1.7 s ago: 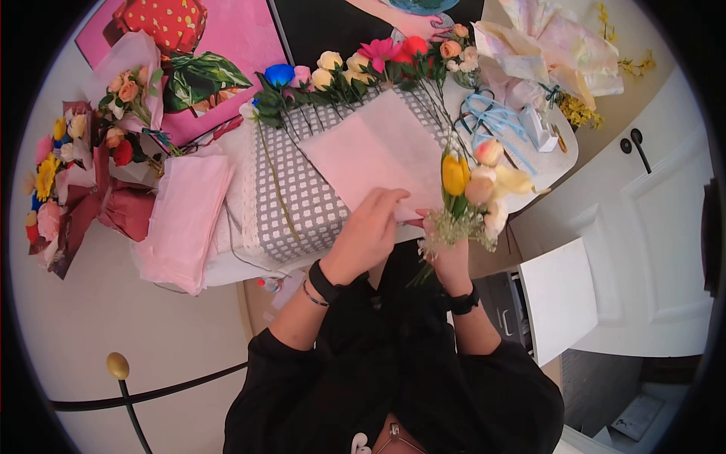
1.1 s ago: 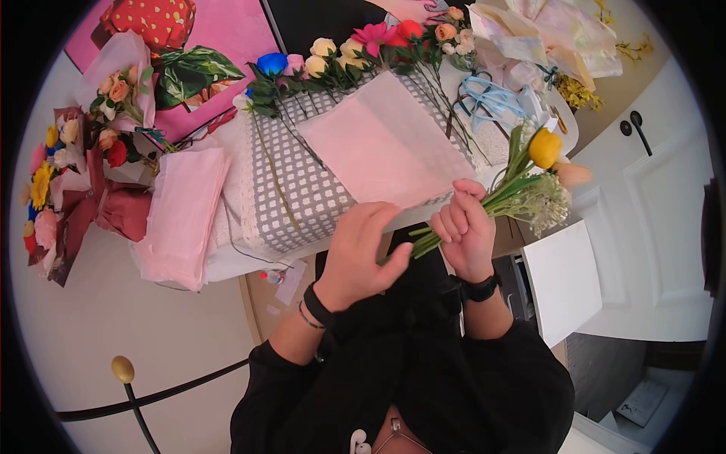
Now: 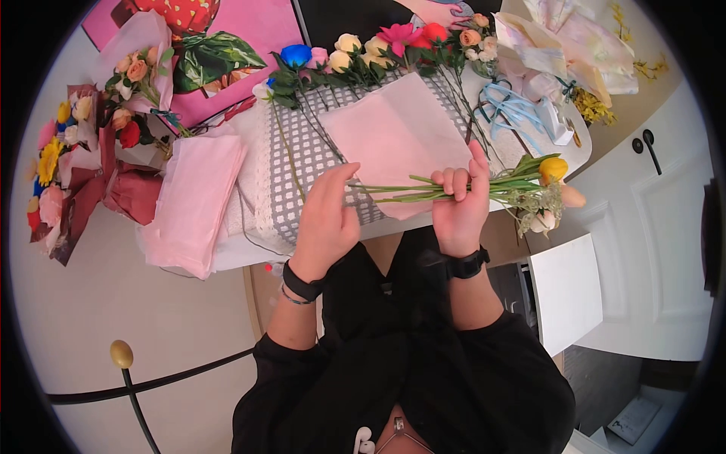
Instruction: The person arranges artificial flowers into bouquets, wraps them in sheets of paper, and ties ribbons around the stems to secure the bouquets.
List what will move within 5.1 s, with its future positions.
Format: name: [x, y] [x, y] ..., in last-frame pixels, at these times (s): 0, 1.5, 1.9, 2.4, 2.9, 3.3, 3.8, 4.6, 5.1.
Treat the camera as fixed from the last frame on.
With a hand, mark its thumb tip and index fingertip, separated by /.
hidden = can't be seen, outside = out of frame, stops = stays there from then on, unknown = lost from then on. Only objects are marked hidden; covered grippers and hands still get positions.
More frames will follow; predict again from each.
bunch of artificial flowers with yellow tulip: [510, 185] [529, 187] [548, 194] [557, 199] [562, 201] [564, 204] [588, 215] [588, 213] [553, 202]
sheet of pink tissue paper: [395, 143] [401, 145] [402, 144] [403, 142] [401, 146] [414, 145] [413, 144] [413, 146] [410, 149]
left hand: [342, 207]/[355, 167] [368, 220]/[382, 197] [389, 209]/[390, 202] [385, 207]/[383, 200] [383, 219]/[388, 209] [406, 220]/[416, 207] [407, 217]/[415, 205] [398, 221]/[408, 208] [393, 226]/[394, 220]
right hand: [475, 164]/[469, 141] [502, 165]/[503, 146] [529, 171]/[532, 154] [540, 175]/[548, 164] [548, 176]/[556, 164] [551, 180]/[561, 170] [580, 191]/[592, 184] [579, 190]/[590, 181] [535, 177]/[542, 168]

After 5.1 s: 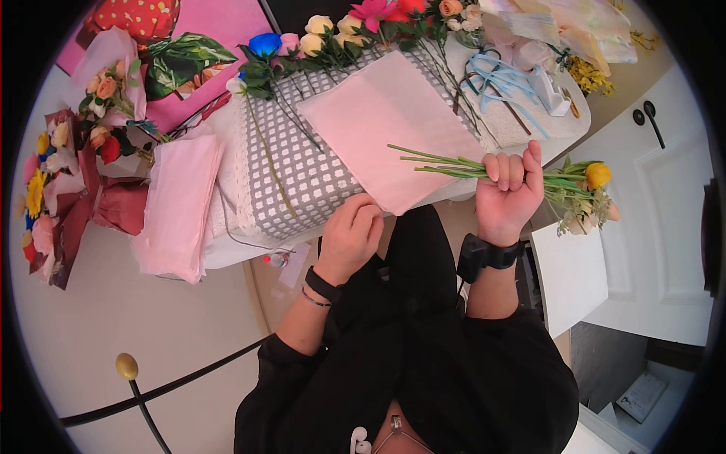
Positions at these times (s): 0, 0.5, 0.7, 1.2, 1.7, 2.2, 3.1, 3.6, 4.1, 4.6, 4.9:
bunch of artificial flowers with yellow tulip: [551, 182] [548, 181] [534, 179] [527, 180] [547, 183] [573, 182] [478, 160] [459, 153] [470, 159] stops
sheet of pink tissue paper: [389, 131] [389, 132] [392, 131] [394, 131] [394, 128] [400, 112] [392, 115] [385, 115] stops
left hand: [376, 215]/[376, 209] [384, 213]/[377, 191] [384, 211]/[382, 190] [386, 204]/[387, 184] [381, 208]/[383, 188] [390, 178]/[388, 171] [396, 189]/[409, 163] [409, 187]/[415, 166] [403, 188]/[414, 166] [416, 183]/[418, 172] [412, 180]/[411, 175]
right hand: [529, 154]/[536, 143] [527, 156]/[533, 145] [512, 156]/[517, 145] [502, 157]/[507, 148] [526, 160]/[533, 152] [540, 175]/[544, 165] [439, 175]/[434, 177] [426, 185]/[424, 184] [431, 186]/[430, 191] [428, 184]/[432, 179] [426, 190]/[432, 185]

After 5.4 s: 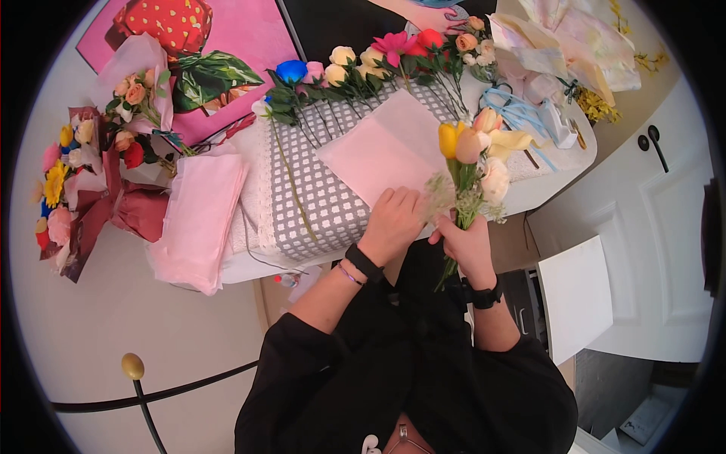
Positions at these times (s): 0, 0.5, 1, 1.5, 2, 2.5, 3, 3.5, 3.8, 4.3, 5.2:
bunch of artificial flowers with yellow tulip: [467, 182] [463, 177] [467, 167] [468, 182] [442, 187] [471, 192] [525, 211] [512, 213] [452, 194] [493, 198] [458, 178]
sheet of pink tissue paper: [392, 152] [385, 150] [400, 152] [406, 153] [391, 148] [376, 160] [399, 89] [353, 157] [350, 173] stops
left hand: [420, 216]/[421, 207] [421, 214]/[421, 203] [424, 207]/[425, 188] [414, 216]/[410, 205] [430, 218]/[424, 206] [414, 224]/[411, 221] [339, 124]/[340, 106] [367, 218]/[377, 206] [377, 236]/[386, 217] [366, 250]/[371, 211] [374, 219]/[374, 204]
right hand: [437, 212]/[437, 216] [435, 211]/[436, 206] [440, 205]/[442, 203] [440, 224]/[440, 214] [431, 229]/[436, 212] [429, 227]/[435, 218] [450, 210]/[444, 195] [450, 217]/[441, 218] [421, 218]/[416, 214] [490, 177]/[468, 197] [411, 207]/[400, 209]

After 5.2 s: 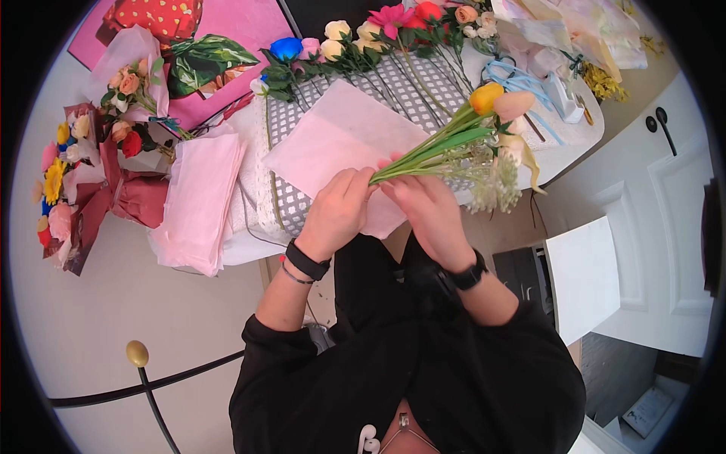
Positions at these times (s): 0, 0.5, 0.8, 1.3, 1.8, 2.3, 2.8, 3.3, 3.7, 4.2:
bunch of artificial flowers with yellow tulip: [459, 145] [466, 172] [456, 165] [436, 143] [446, 152] [453, 163] [459, 171] [460, 170] [462, 172] [464, 192]
sheet of pink tissue paper: [349, 148] [356, 148] [344, 158] [351, 159] [341, 169] [340, 185] [352, 167] [351, 154] [348, 139] [351, 152]
left hand: [373, 190]/[372, 174] [385, 206]/[389, 189] [379, 204]/[385, 188] [371, 195]/[372, 181] [377, 202]/[380, 197] [374, 234]/[377, 213] [366, 232]/[359, 226] [358, 227]/[354, 204] [376, 206]/[378, 181] [376, 197]/[379, 187]
right hand: [411, 176]/[399, 178] [379, 214]/[379, 197] [385, 199]/[381, 195] [407, 201]/[399, 182] [383, 197]/[374, 188] [401, 182]/[393, 189] [422, 170]/[412, 162] [418, 171]/[407, 164] [413, 171]/[397, 165] [390, 182]/[390, 188]

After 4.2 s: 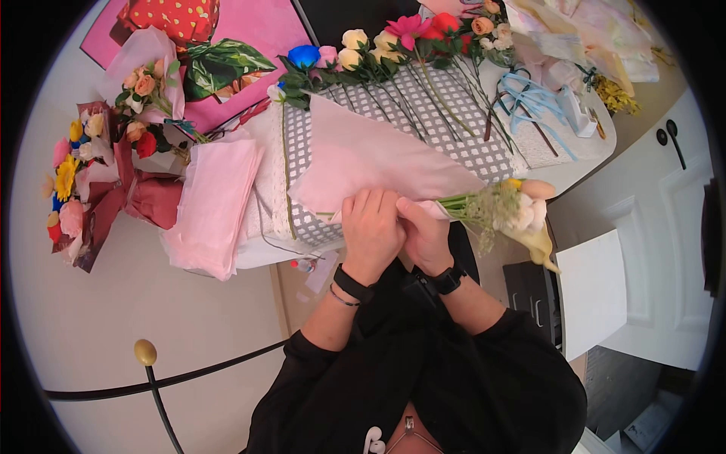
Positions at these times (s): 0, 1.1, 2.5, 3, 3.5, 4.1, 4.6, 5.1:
bunch of artificial flowers with yellow tulip: [479, 209] [498, 180] [511, 158] [494, 164] [499, 162] [492, 138] [499, 139] [506, 152]
sheet of pink tissue paper: [369, 165] [373, 162] [408, 176] [421, 186] [422, 184] [428, 182] [434, 203] [427, 189]
left hand: [392, 210]/[395, 201] [394, 207]/[388, 196] [407, 210]/[401, 194] [409, 206]/[401, 195] [401, 209]/[395, 205] [410, 226]/[402, 222] [411, 252]/[411, 243] [381, 219]/[379, 215]
right hand: [407, 196]/[407, 202] [428, 166]/[432, 162] [409, 189]/[412, 181] [407, 182]/[407, 170] [418, 169]/[418, 161] [457, 175]/[442, 152] [474, 158]/[450, 166] [481, 157]/[453, 167]

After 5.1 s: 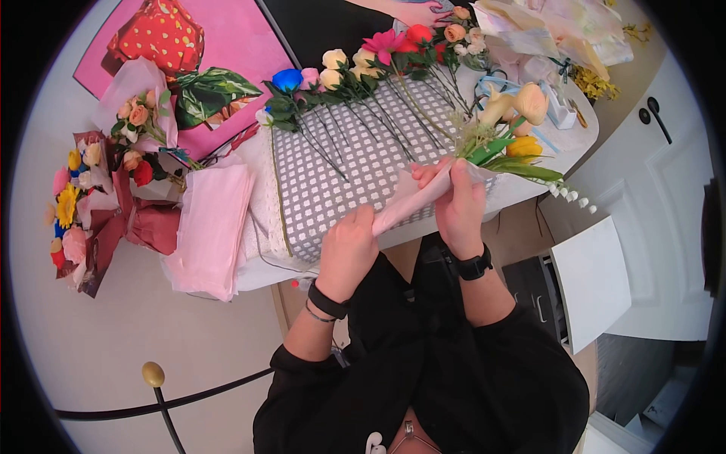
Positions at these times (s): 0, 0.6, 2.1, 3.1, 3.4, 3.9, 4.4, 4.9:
bunch of artificial flowers with yellow tulip: [482, 153] [476, 161] [403, 116] [441, 153] [427, 158] [418, 142] [407, 151] [407, 125]
sheet of pink tissue paper: [411, 196] [415, 219] [394, 208] [403, 224] [387, 234] [388, 215] [385, 241] [385, 208]
left hand: [370, 230]/[368, 227] [379, 260]/[390, 250] [394, 244]/[400, 225] [402, 265]/[413, 240] [401, 247]/[401, 228] [396, 255]/[400, 233] [393, 288]/[405, 271] [392, 262]/[392, 253]
right hand: [458, 160]/[432, 173] [439, 229]/[405, 174] [391, 220]/[384, 216] [397, 238]/[386, 215] [390, 224]/[385, 202] [396, 226]/[392, 208] [389, 247]/[369, 225] [381, 227]/[374, 206]

